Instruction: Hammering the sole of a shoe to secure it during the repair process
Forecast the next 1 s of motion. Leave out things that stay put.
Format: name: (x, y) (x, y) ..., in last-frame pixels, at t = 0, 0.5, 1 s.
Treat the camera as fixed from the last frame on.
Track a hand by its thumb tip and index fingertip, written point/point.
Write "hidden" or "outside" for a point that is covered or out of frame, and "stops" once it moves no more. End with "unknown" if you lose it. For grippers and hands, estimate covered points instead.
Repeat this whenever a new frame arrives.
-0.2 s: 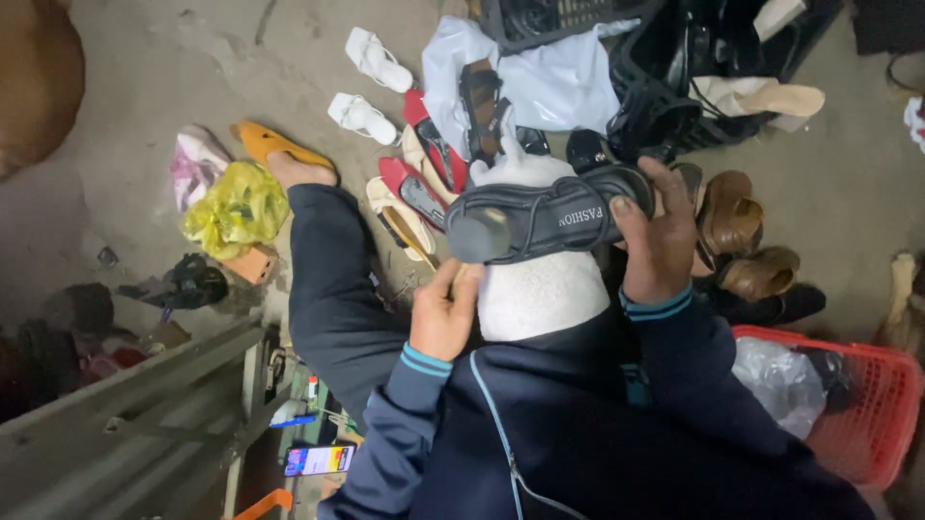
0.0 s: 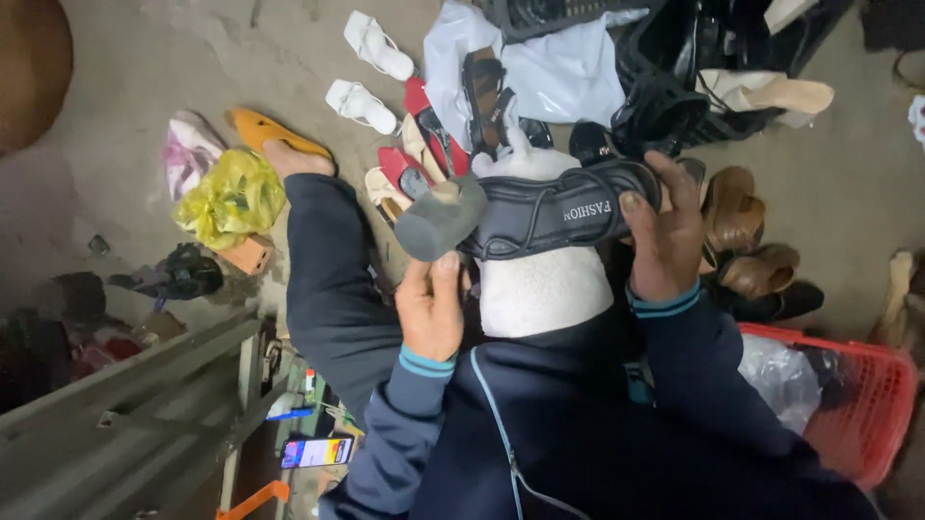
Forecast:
black leather shoe: (556, 212) (559, 202) (506, 198)
hammer with wooden handle: (438, 225) (472, 224) (402, 273)
left hand: (449, 253)/(463, 261) (466, 259)/(460, 266) (414, 277)/(419, 280)
right hand: (632, 193)/(654, 155) (632, 187)/(667, 153) (543, 198)/(573, 141)

